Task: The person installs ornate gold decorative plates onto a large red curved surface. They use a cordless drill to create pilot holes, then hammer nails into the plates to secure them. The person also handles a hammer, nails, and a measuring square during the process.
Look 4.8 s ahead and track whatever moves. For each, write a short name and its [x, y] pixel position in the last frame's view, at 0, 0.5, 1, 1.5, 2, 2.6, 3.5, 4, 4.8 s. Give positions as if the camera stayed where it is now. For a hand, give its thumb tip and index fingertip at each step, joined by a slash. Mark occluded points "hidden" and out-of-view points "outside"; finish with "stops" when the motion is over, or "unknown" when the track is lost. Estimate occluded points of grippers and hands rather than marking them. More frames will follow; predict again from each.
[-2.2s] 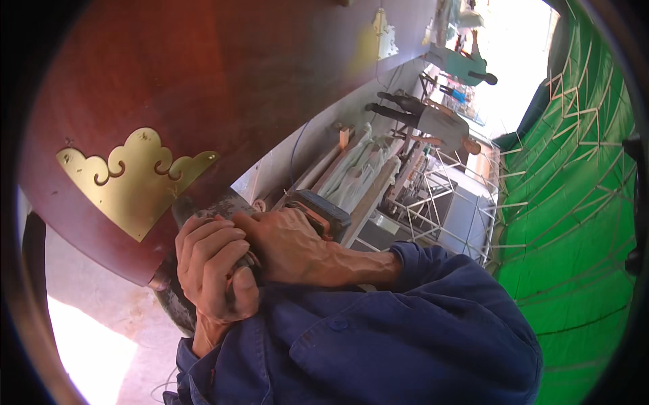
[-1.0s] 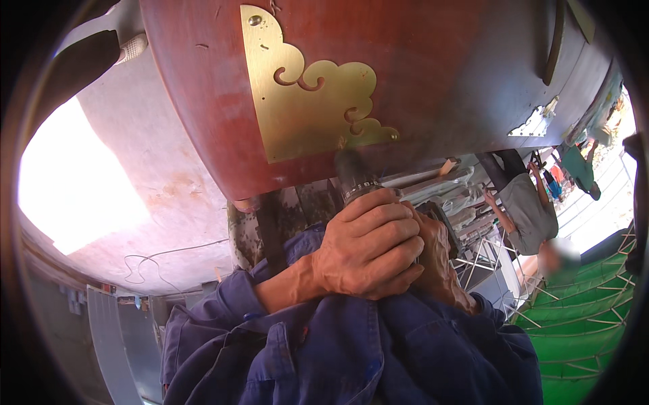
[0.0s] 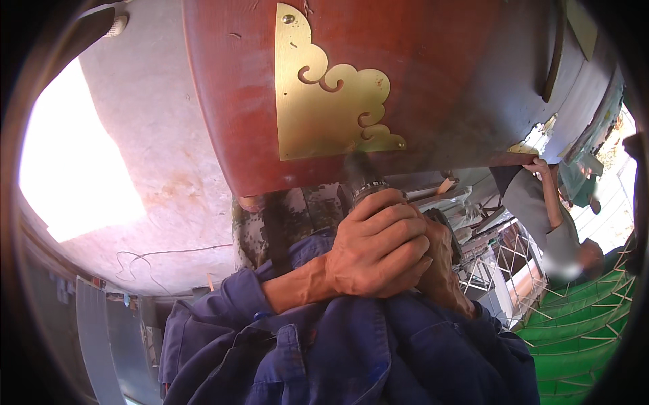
orange and black cordless drill: [381, 200] [354, 215] [346, 205] [345, 202] [347, 201] [348, 199] [363, 232] [362, 164] [354, 167]
left hand: [422, 255]/[424, 238] [408, 287]/[406, 271] [397, 270]/[395, 255] [379, 274]/[378, 259] [379, 277]/[384, 254] [377, 271]/[379, 247] [401, 311]/[402, 294] [421, 245]/[425, 229] [393, 269]/[407, 237]
right hand: [383, 238]/[395, 218] [366, 251]/[369, 235] [359, 238]/[364, 227] [354, 246]/[367, 230] [358, 240]/[372, 229] [357, 244]/[367, 225] [372, 252]/[378, 240] [376, 210]/[373, 186] [368, 230]/[384, 211]

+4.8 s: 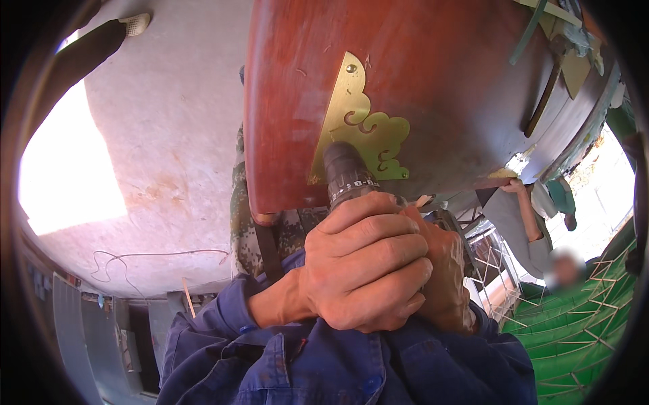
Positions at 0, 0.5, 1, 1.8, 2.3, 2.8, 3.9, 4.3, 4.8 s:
orange and black cordless drill: [363, 196] [367, 199] [366, 196] [369, 189] [566, 189] [566, 73] [560, 74] stops
left hand: [411, 285]/[422, 262] [417, 278]/[427, 256] [413, 273]/[423, 251] [419, 269]/[423, 245] [470, 223]/[484, 207] outside unknown
right hand: [370, 250]/[385, 234] [379, 256]/[396, 233] [372, 249]/[386, 228] [375, 231]/[392, 211] [555, 200]/[557, 191] [560, 67]/[570, 68] unknown

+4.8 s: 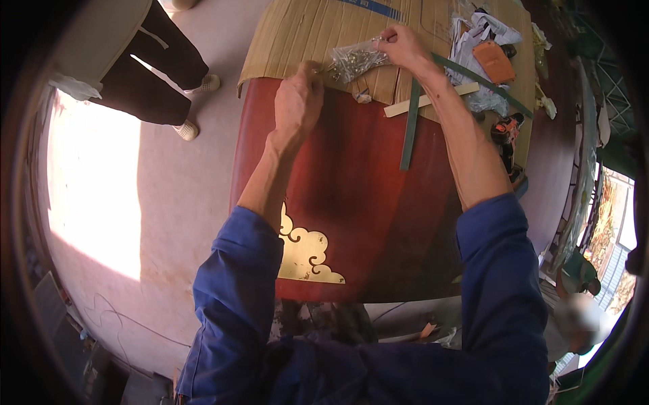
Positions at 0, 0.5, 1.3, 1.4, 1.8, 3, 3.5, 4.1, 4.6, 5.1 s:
claw hammer with wooden handle: [475, 163] [475, 163] [475, 163] [475, 163] [475, 163] [428, 273] [387, 292] [366, 259] [363, 281] [361, 259]
clear plastic bag of nails: [356, 60] [361, 56] [367, 51] stops
dome-headed brass nail: hidden hidden [345, 221] [361, 223] [350, 268] [322, 232] [326, 231] [325, 233] [322, 244] [322, 244]
dome-headed brass nail: hidden hidden hidden hidden hidden hidden hidden hidden [269, 264] [278, 280]
left hand: [318, 78]/[316, 70] [306, 75]/[300, 77] [334, 229]/[331, 222] [335, 231]/[331, 218] [342, 266]/[341, 255] [319, 227]/[319, 222] [321, 226]/[321, 222] [322, 228]/[324, 221] [266, 262]/[266, 253] [273, 279]/[273, 267]
right hand: [372, 44]/[381, 38] [373, 45]/[380, 34] [341, 217]/[338, 221] [358, 212]/[353, 218] [353, 256]/[346, 260] [411, 296]/[404, 292] [366, 318]/[368, 311] [360, 292]/[364, 287] [351, 301]/[358, 297] [352, 285]/[361, 285]

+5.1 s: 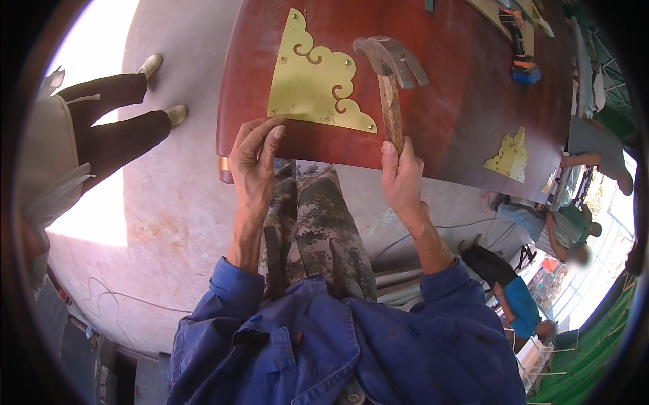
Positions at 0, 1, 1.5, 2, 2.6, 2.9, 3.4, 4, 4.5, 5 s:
claw hammer with wooden handle: [390, 101] [397, 173] [367, 163] [400, 173] [390, 161] [373, 160] [354, 167] [398, 179] [395, 165] [376, 175]
dome-headed brass nail: [284, 123] [331, 109] [328, 113] stops
dome-headed brass nail: hidden hidden hidden hidden hidden hidden hidden hidden [253, 106] [267, 108]
left hand: [276, 127]/[276, 115] [321, 106]/[316, 102] [326, 115]/[323, 108] [284, 121]/[292, 101] [270, 130]/[284, 104] [272, 130]/[284, 105] [266, 129]/[278, 103] outside [253, 109]/[253, 101] [262, 113]/[262, 108]
right hand: [381, 137]/[390, 146] [387, 206]/[378, 214] [367, 197]/[374, 199] [372, 201]/[379, 199] [372, 191]/[381, 190] [368, 196]/[377, 192] [365, 193]/[378, 193] [393, 212]/[395, 216] [392, 210]/[385, 219] [373, 221]/[373, 226]

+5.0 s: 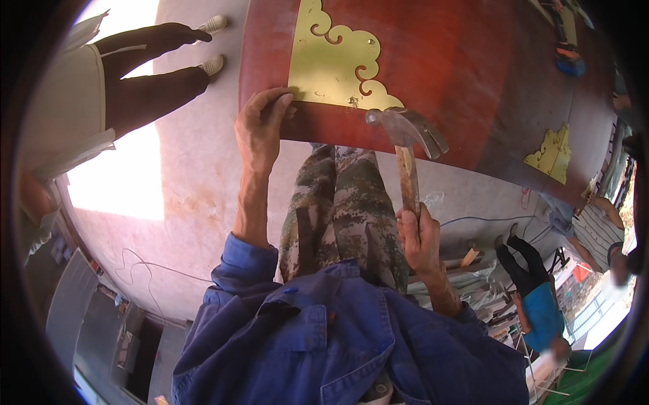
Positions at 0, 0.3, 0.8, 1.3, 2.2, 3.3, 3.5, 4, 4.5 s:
claw hammer with wooden handle: [407, 164] [366, 142] [358, 104] [374, 128] [343, 140] [410, 150] [405, 158] [409, 150] [374, 91]
dome-headed brass nail: hidden hidden hidden hidden hidden [291, 69] [299, 45] [301, 34] [318, 34]
left hand: [289, 97]/[289, 92] [298, 98]/[293, 86] [246, 130]/[236, 119] [244, 121]/[237, 111] [240, 103]/[230, 95] [289, 75]/[287, 66] [294, 45]/[289, 42] [299, 45]/[295, 36] [307, 49]/[306, 33]
right hand: [401, 211]/[401, 216] [374, 189]/[383, 186] [371, 152]/[388, 153] [360, 164]/[376, 154] [366, 167]/[380, 162] [408, 199]/[404, 207] [401, 204]/[398, 212] [400, 198]/[399, 207] [379, 134]/[391, 143]

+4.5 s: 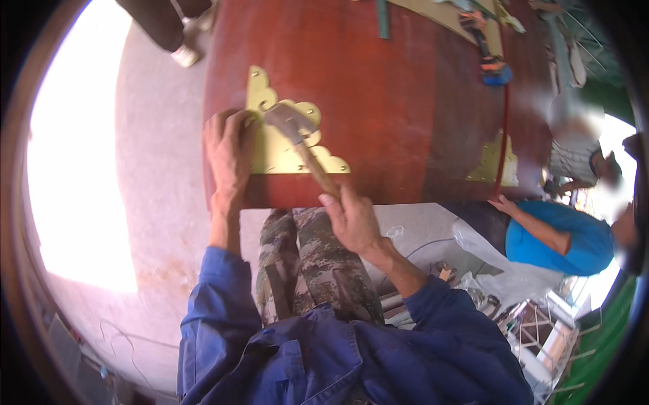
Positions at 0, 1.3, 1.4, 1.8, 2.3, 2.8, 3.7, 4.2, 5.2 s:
claw hammer with wooden handle: [309, 158] [293, 137] [301, 131] [293, 149] [373, 168] [227, 119] [149, 24] outside outside
dome-headed brass nail: [253, 115] [244, 126] [243, 127] [243, 127] [243, 127] [243, 127] hidden hidden hidden
left hand: [247, 127]/[244, 113] [210, 164]/[199, 151] [210, 165]/[200, 151] [211, 170]/[202, 156] [316, 109]/[326, 114] [211, 63]/[227, 75] outside outside outside
right hand: [320, 197]/[333, 201] [315, 171]/[332, 171] [314, 173]/[332, 173] [319, 188]/[338, 185] [356, 186]/[367, 194] outside outside outside outside

